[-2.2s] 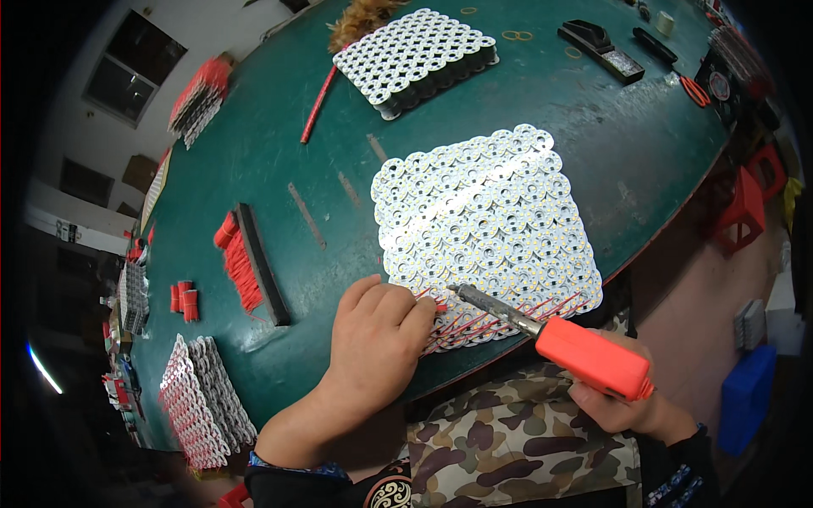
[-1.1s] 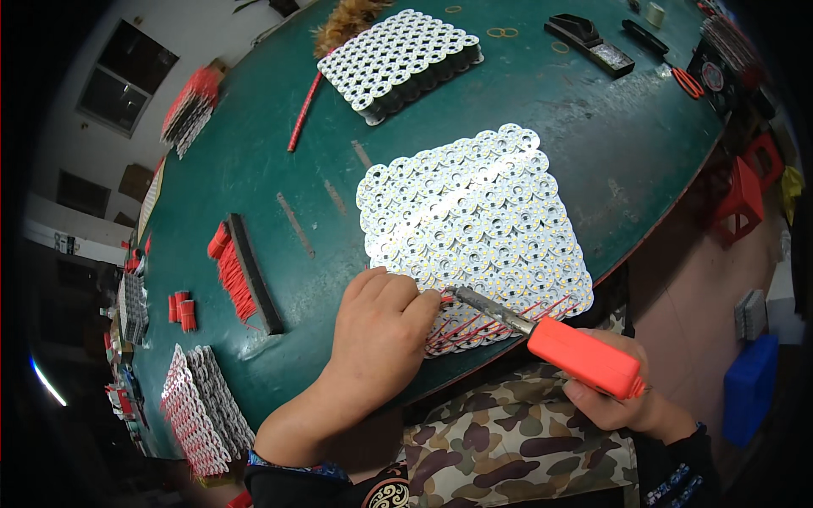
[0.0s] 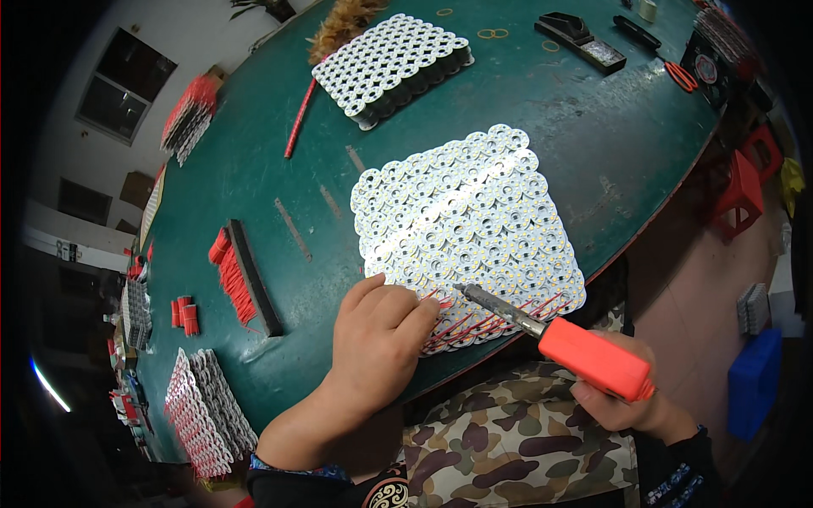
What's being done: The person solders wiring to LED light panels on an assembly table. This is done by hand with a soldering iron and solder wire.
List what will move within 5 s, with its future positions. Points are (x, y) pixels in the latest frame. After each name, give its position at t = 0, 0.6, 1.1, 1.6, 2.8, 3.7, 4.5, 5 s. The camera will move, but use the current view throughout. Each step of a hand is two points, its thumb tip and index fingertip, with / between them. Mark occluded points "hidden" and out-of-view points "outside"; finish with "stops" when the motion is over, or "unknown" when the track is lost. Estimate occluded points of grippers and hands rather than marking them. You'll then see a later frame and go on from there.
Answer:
orange soldering gun: (577, 351) (569, 355) (580, 353) (597, 343) (594, 345) (585, 344) (596, 351) (586, 354)
small bunch of red wires: (443, 305) (444, 305) (445, 305) (447, 303) (460, 292) stops
left hand: (417, 322)/(434, 306) (424, 322)/(435, 307) (425, 322)/(434, 310) (423, 314)/(435, 302) (436, 309)/(451, 297) (437, 306)/(447, 299) (444, 314)/(458, 302) (448, 314)/(460, 304)
right hand: (570, 388)/(584, 339) (569, 392)/(578, 339) (571, 397)/(579, 345) (587, 387)/(599, 339) (582, 384)/(596, 335) (581, 384)/(589, 332) (590, 391)/(605, 340) (582, 394)/(597, 341)

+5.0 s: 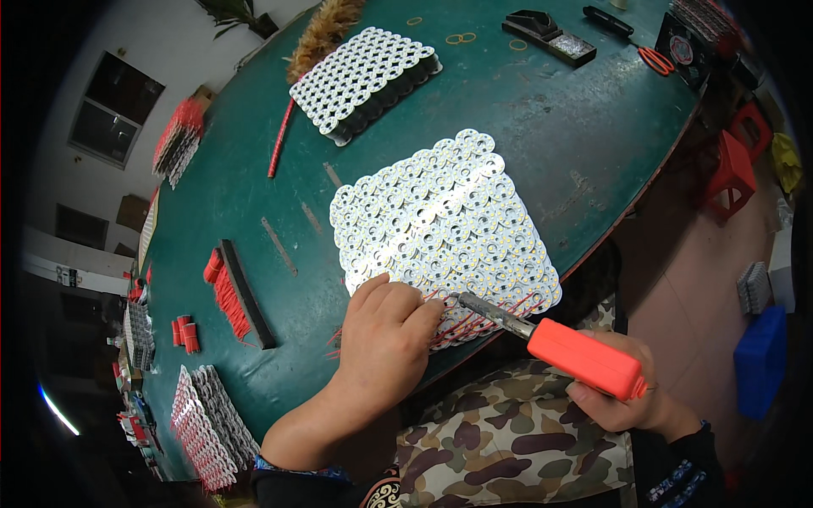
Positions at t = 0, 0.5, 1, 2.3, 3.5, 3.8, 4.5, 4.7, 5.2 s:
orange soldering gun: (567, 351) (566, 350) (583, 346) (581, 343) (608, 310) (609, 309) (614, 311) stops
small bunch of red wires: (443, 300) (445, 299) (441, 297) (460, 288) (387, 313) stops
left hand: (427, 318)/(437, 308) (430, 319)/(437, 307) (429, 319)/(437, 309) (444, 307)/(454, 295) (244, 327)/(242, 320) (242, 326)/(242, 319) (232, 324)/(232, 312) (229, 325)/(230, 320) (231, 328)/(231, 323)
right hand: (566, 391)/(575, 337) (569, 393)/(574, 336) (579, 389)/(588, 337) (579, 382)/(591, 328) (606, 358)/(597, 329) (606, 358)/(599, 322) (610, 359)/(606, 324) (612, 357)/(611, 321) (617, 353)/(614, 318)

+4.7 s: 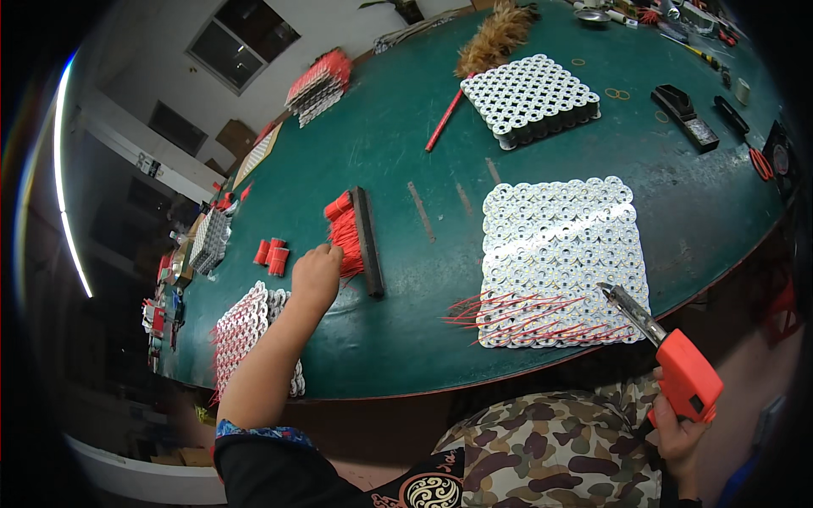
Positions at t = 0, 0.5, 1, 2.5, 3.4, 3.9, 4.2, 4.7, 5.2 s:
orange soldering gun: (680, 362) (681, 362) (683, 363) (677, 374) (679, 376) (672, 385) (662, 386) (665, 386) (657, 386)
small bunch of red wires: (344, 253) (343, 254) (363, 239) (404, 243) (453, 244) (581, 313) stops
left hand: (331, 263)/(333, 259) (330, 267)/(333, 262) (345, 246)/(348, 242) (384, 255)/(386, 251) (431, 251)/(444, 242) (556, 325)/(573, 308) (554, 330)/(571, 312) (554, 330)/(568, 311) (556, 333)/(567, 318)
right hand: (663, 403)/(673, 370) (667, 402)/(675, 370) (664, 406)/(671, 375) (653, 412)/(667, 384) (652, 414)/(673, 382) (649, 419)/(673, 383) (642, 418)/(671, 376) stops

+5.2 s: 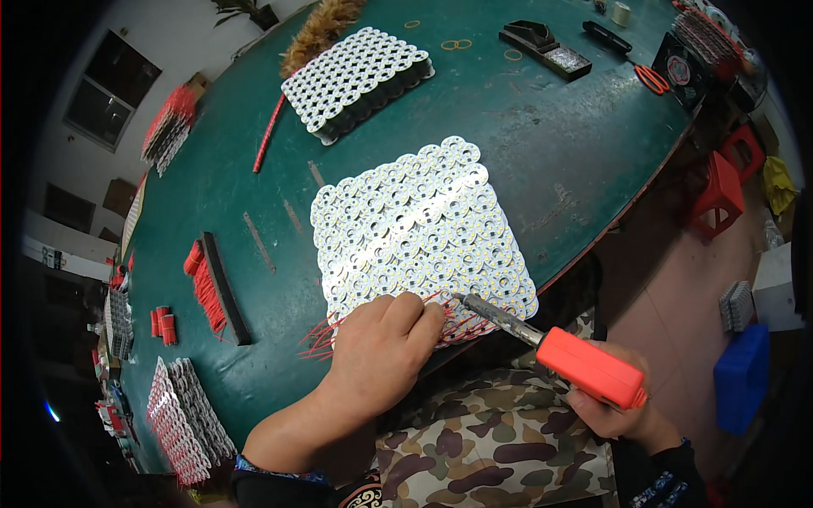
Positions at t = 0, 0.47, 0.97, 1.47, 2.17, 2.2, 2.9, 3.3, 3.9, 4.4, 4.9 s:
orange soldering gun: (573, 359) (570, 362) (599, 348) (588, 349) (593, 348) (593, 348) (592, 349) (598, 345) (561, 293) (567, 278) (622, 293)
small bunch of red wires: (448, 309) (447, 307) (443, 304) (466, 291) (464, 292) (465, 292) (456, 296) (459, 301) (526, 346) (514, 347) (466, 297)
left hand: (426, 336)/(432, 317) (426, 335)/(433, 316) (419, 322)/(430, 303) (443, 316)/(453, 296) (436, 314)/(455, 293) (435, 313)/(455, 293) (430, 315)/(444, 296) (435, 307)/(448, 297) (519, 359)/(517, 346) (507, 362)/(506, 360) (437, 319)/(454, 292)
right hand: (566, 395)/(580, 347) (565, 397)/(579, 348) (582, 390)/(602, 344) (577, 386)/(594, 339) (580, 387)/(597, 336) (581, 387)/(597, 336) (582, 387)/(600, 337) (586, 388)/(603, 339) (533, 355)/(576, 271) (526, 360)/(552, 276) (597, 359)/(596, 296)

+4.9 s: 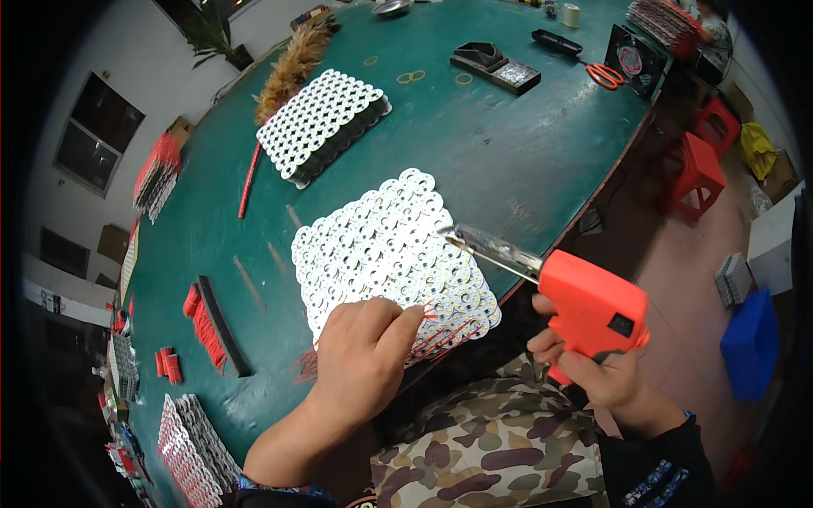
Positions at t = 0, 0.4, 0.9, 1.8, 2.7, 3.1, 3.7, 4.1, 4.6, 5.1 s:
orange soldering gun: (579, 292) (562, 349) (547, 359) (573, 356) (559, 367) (560, 364) (568, 362) (574, 357) (583, 347) (569, 353)
small bunch of red wires: (429, 315) (435, 315) (435, 318) (437, 320) (441, 321) (442, 321) (442, 321) (439, 324) (450, 305) (456, 304)
left hand: (406, 337)/(417, 311) (414, 337)/(426, 315) (415, 337)/(425, 315) (412, 339)/(427, 318) (423, 340)/(433, 325) (426, 343)/(430, 324) (422, 342)/(432, 324) (418, 341)/(427, 324) (428, 329)/(439, 309) (437, 326)/(448, 307)
right hand: (564, 358)/(553, 299) (556, 390)/(559, 342) (545, 395)/(550, 344) (565, 394)/(573, 346) (558, 403)/(564, 353) (558, 401)/(564, 352) (561, 402)/(566, 352) (569, 394)/(576, 345) (576, 389)/(585, 341) (565, 389)/(574, 339)

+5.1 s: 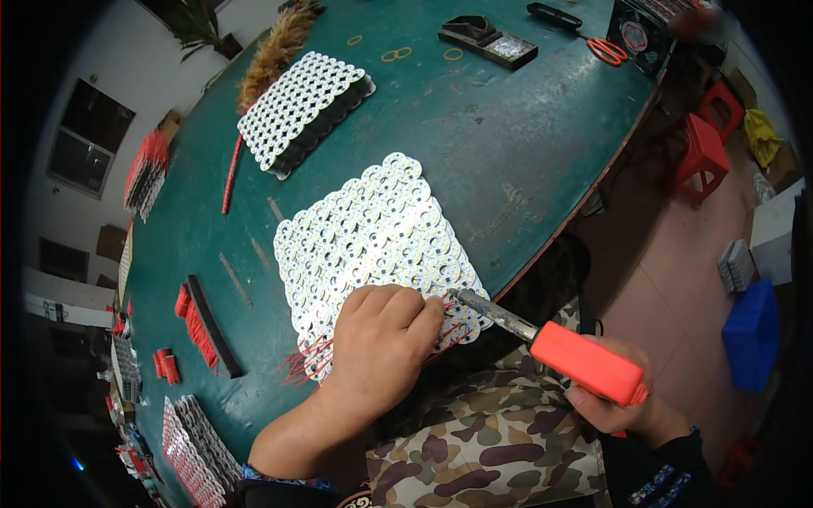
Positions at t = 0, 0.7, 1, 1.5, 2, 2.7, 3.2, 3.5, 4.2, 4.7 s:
orange soldering gun: (569, 356) (593, 351) (589, 351) (588, 359) (592, 359) (582, 365) (607, 355) (591, 357) (614, 351) (632, 319)
left hand: (427, 325)/(438, 305) (428, 326)/(439, 305) (426, 325)/(436, 307) (432, 330)/(449, 310) (435, 331)/(443, 314) (441, 328)/(446, 316) (437, 328)/(449, 315) (438, 329)/(448, 315) (441, 329)/(448, 314) (403, 334)/(413, 319)
right hand: (565, 392)/(575, 342) (575, 394)/(588, 345) (578, 393)/(593, 343) (577, 395)/(590, 347) (582, 394)/(593, 346) (574, 399)/(588, 352) (588, 399)/(604, 350) (581, 396)/(593, 350) (591, 392)/(596, 365) (610, 375)/(609, 331)

